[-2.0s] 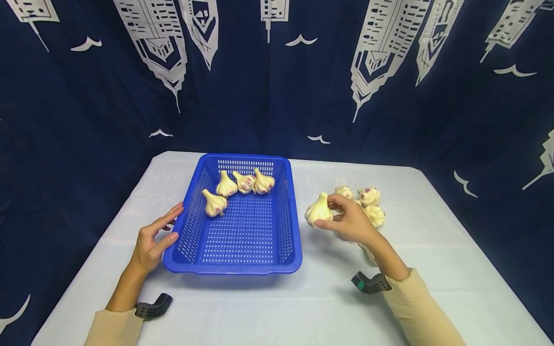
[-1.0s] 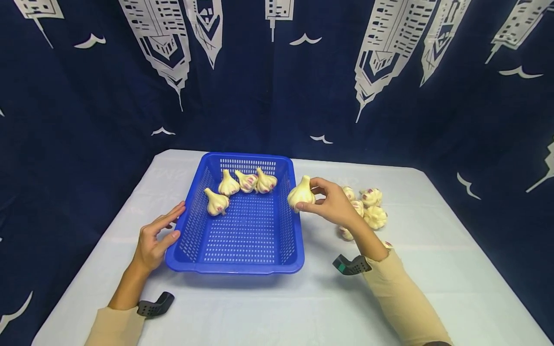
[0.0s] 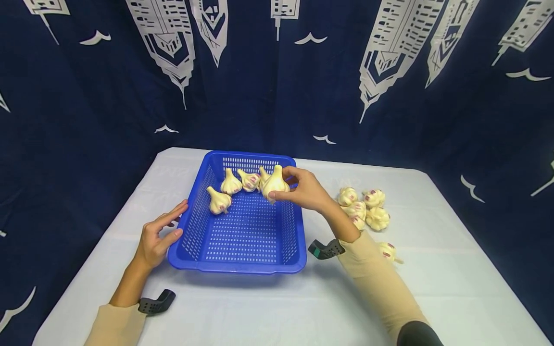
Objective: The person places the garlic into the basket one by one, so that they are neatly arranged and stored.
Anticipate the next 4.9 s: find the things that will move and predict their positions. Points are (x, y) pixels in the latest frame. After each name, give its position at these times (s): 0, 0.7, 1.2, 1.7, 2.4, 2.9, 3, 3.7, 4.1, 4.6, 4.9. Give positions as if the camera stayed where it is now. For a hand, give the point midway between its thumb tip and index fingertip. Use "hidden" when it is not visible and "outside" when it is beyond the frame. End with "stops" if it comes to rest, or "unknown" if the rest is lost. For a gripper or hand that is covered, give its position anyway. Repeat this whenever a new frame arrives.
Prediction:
garlic bulb: (275, 186) (258, 177) (247, 175) (240, 181) (239, 196) (240, 199) stops
right hand: (280, 187) (261, 178) (251, 176) (245, 182) (245, 198) (248, 203) (247, 202) (245, 198) (246, 191) (255, 184) (264, 184)

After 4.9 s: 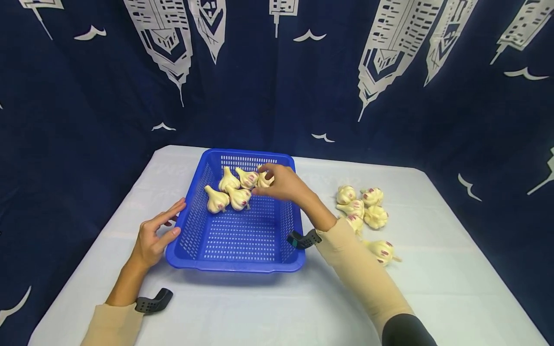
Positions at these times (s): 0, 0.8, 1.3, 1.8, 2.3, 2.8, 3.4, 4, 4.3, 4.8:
right hand: (262, 182) (288, 188) (309, 190) (332, 194) (353, 204) (367, 214) (383, 233) (382, 250) stops

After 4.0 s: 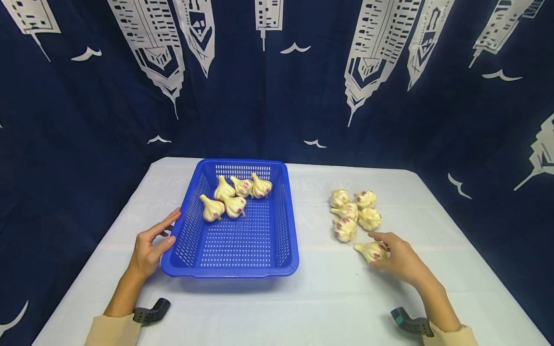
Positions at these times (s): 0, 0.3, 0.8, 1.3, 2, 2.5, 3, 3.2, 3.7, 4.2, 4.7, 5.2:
garlic bulb: (374, 253) (374, 253) (372, 250) (359, 241) (335, 222) (328, 213) (318, 200) (313, 196) (298, 188) (281, 179) (261, 170) (251, 183)
right hand: (375, 250) (375, 252) (372, 249) (359, 240) (338, 222) (332, 211) (324, 200) (319, 197) (303, 188) (286, 179) (265, 171) (255, 183)

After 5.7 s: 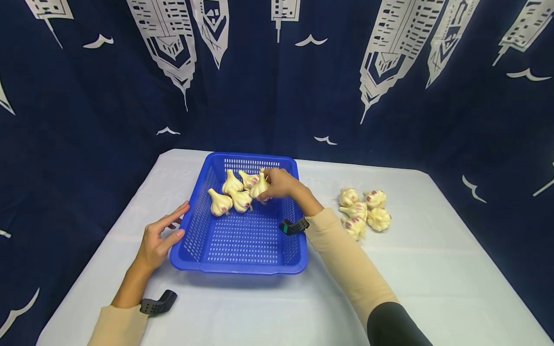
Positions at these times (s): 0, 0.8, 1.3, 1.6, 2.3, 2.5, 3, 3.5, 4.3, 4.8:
right hand: (266, 191) (268, 196) (267, 195) (267, 193) (271, 185) (276, 185) (295, 187) (317, 193) (348, 202) (360, 212)

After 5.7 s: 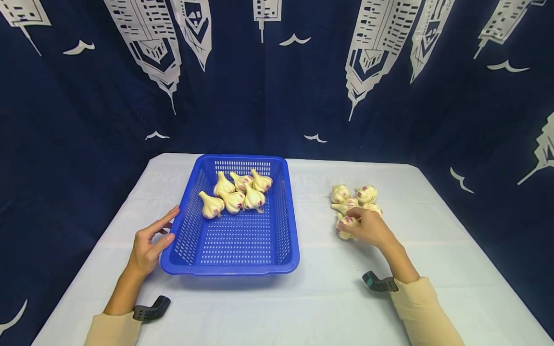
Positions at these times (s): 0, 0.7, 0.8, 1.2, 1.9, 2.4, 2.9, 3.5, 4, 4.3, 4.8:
garlic bulb: (346, 227) (345, 226) (344, 225) (342, 220) (338, 212) (331, 207) (325, 201) (316, 195) (305, 191) (297, 187) (279, 185)
right hand: (350, 220) (347, 221) (346, 220) (346, 217) (344, 211) (337, 205) (331, 199) (323, 194) (312, 191) (303, 188) (286, 186)

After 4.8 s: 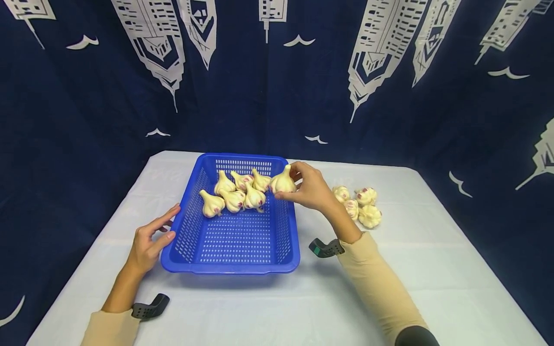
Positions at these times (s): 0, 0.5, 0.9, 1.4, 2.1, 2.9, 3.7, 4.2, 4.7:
garlic bulb: (283, 185) (268, 180) (255, 180) (240, 187) (219, 197) (205, 219) stops
right hand: (287, 186) (272, 183) (261, 183) (245, 189) (224, 199) (211, 220) (213, 220) (214, 220) (213, 214)

